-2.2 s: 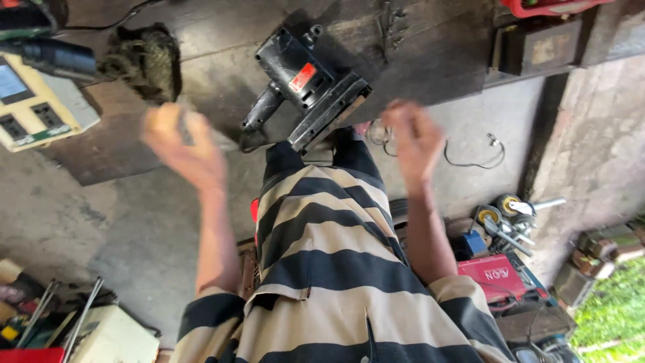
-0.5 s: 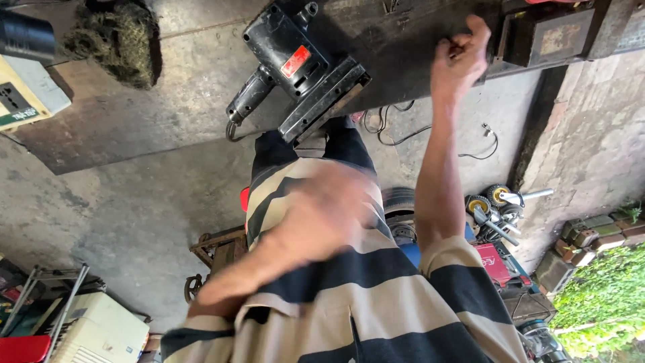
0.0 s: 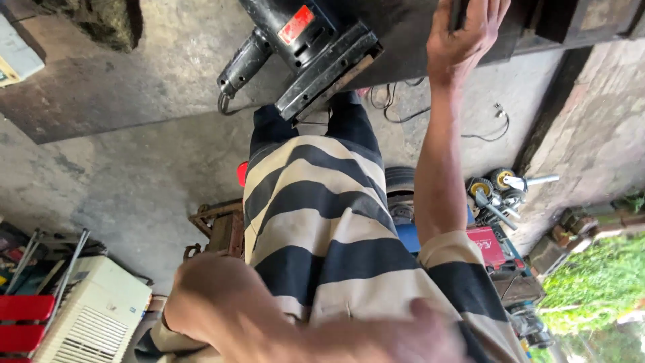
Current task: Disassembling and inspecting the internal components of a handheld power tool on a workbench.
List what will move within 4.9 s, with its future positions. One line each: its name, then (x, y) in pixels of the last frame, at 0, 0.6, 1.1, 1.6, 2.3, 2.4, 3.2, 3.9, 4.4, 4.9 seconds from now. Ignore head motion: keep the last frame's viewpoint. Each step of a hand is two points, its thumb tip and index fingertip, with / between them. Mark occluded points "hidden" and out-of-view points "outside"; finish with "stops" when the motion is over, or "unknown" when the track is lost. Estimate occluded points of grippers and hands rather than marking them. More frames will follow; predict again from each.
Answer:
black electric sander: (300, 42) (300, 42) (300, 46) (308, 53) (284, 52) (277, 51) (262, 52) (264, 52) stops
thin metal pin: hidden hidden hidden hidden (461, 29) (457, 33) (329, 72) (329, 44) (324, 49) (324, 50)
right hand: outside outside outside (526, 69)/(530, 61) (463, 34)/(460, 29) (461, 37)/(460, 32) (344, 76)/(343, 69) (346, 52)/(346, 44) (337, 57)/(336, 52) (335, 58)/(331, 49)

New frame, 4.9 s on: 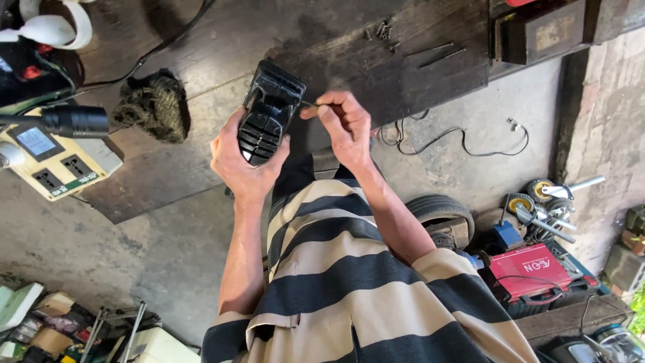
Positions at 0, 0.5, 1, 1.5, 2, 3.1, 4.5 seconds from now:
black electric sander: (269, 113) (272, 113) (271, 114) (268, 111) (268, 111) (292, 125) (275, 131)
left hand: (288, 137)/(244, 110) (287, 138)/(245, 114) (287, 138)/(244, 114) (288, 136)/(244, 110) (287, 137)/(243, 112) (261, 122)/(253, 119) (321, 185)/(323, 179)
right hand: (319, 108)/(315, 102) (318, 102)/(313, 99) (314, 98)/(308, 121) (311, 103)/(303, 108) (313, 101)/(305, 101) (404, 113)/(402, 110) (362, 143)/(354, 146)

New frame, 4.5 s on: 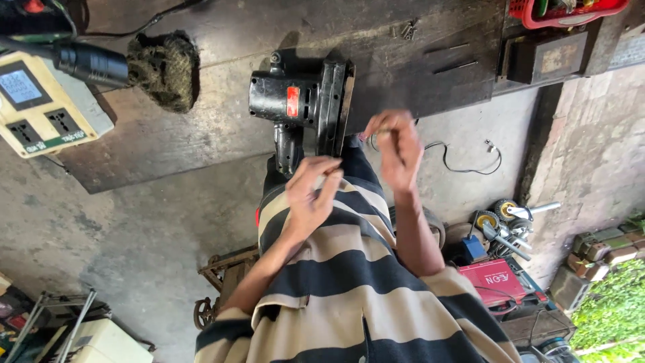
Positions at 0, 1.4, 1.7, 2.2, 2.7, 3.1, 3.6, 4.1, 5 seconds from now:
black gooseneck lamp: (93, 66) (93, 66) (93, 66) (93, 66) (77, 60) (46, 48) (24, 67) outside hidden
thin metal pin: hidden hidden hidden (117, 19) (108, 15) (86, 5) (61, 30) outside (358, 165)
left hand: (340, 168)/(343, 161) outside outside outside outside outside outside outside outside
right hand: (386, 130)/(377, 133) (357, 173)/(372, 164) (329, 164)/(323, 148) (117, 27)/outside (106, 27)/outside (86, 20)/outside (63, 50)/outside outside (359, 171)/(373, 155)

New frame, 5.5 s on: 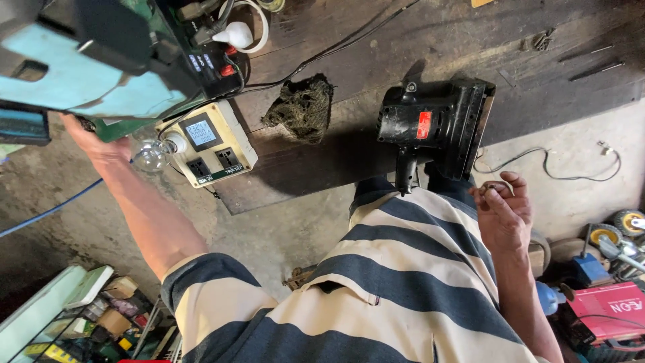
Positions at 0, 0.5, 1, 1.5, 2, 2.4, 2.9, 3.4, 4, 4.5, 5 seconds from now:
thin metal pin: (486, 189) (488, 187) (480, 183) (486, 187) (488, 186) (493, 188) (586, 190) outside hidden hidden hidden
left hand: (68, 101)/(77, 78) (44, 114)/(60, 85) (54, 92)/(69, 70) (47, 115)/(59, 85) (37, 99)/(61, 71) (33, 105)/(44, 89) (218, 203)/(218, 197) outside outside outside outside
right hand: (489, 193)/(504, 176) (491, 194)/(506, 178) (483, 191)/(496, 175) (488, 193)/(504, 178) (490, 192)/(506, 176) (495, 196)/(511, 180) (522, 191)/(554, 176) outside outside outside outside

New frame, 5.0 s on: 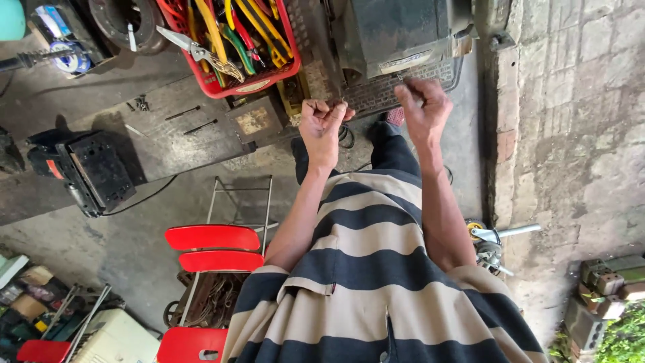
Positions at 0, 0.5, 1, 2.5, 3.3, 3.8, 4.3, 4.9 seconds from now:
thin metal pin: hidden (365, 114) (360, 120) (375, 124) (368, 130) (365, 137) (375, 148) (313, 170)
small dark screw: (344, 103) (347, 95) (342, 94) (339, 98) (336, 99) (331, 149) (236, 140) (167, 132)
left hand: (340, 105)/(328, 110) (340, 97)/(326, 109) (338, 95)/(323, 108) (331, 97)/(319, 117) (329, 101)/(317, 124) (332, 158)/(307, 180) (178, 154)/(172, 160) (128, 122)/(128, 117)
right hand: (396, 86)/(405, 84) (367, 115)/(369, 113) (361, 120)/(363, 115) (374, 124)/(374, 127) (365, 129)/(367, 132) (364, 141)/(367, 132) (379, 152)/(378, 145) (316, 165)/(313, 177)

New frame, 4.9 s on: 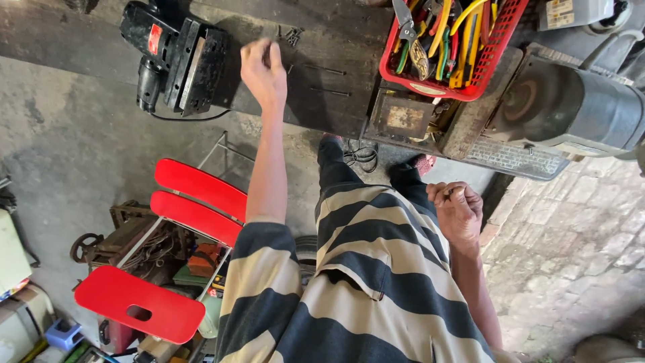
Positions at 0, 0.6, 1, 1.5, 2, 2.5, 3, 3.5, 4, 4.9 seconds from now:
thin metal pin: (450, 192) (456, 193) (455, 193) (469, 197) (496, 202) (494, 202) (490, 198) (488, 200) (482, 197) hidden
small dark screw: hidden hidden (377, 124) (477, 142) (495, 140) (493, 129) (509, 144) (507, 142) hidden hidden
left hand: (273, 44)/(270, 40) (275, 47)/(277, 35) (370, 126)/(377, 121) (474, 145)/(475, 139) (494, 139)/(483, 134) (492, 128)/(483, 127) (505, 145)/(483, 137) (502, 145)/(486, 147) (311, 80)/(308, 77) (289, 44)/(287, 43)
right hand: (458, 189)/(445, 198) (460, 191)/(451, 200) (461, 189)/(453, 194) (471, 198)/(461, 197) (497, 204)/(489, 206) (497, 203)/(487, 207) (492, 200)/(483, 204) (491, 200)/(483, 205) (487, 195)/(476, 198) (466, 197)/(460, 201)

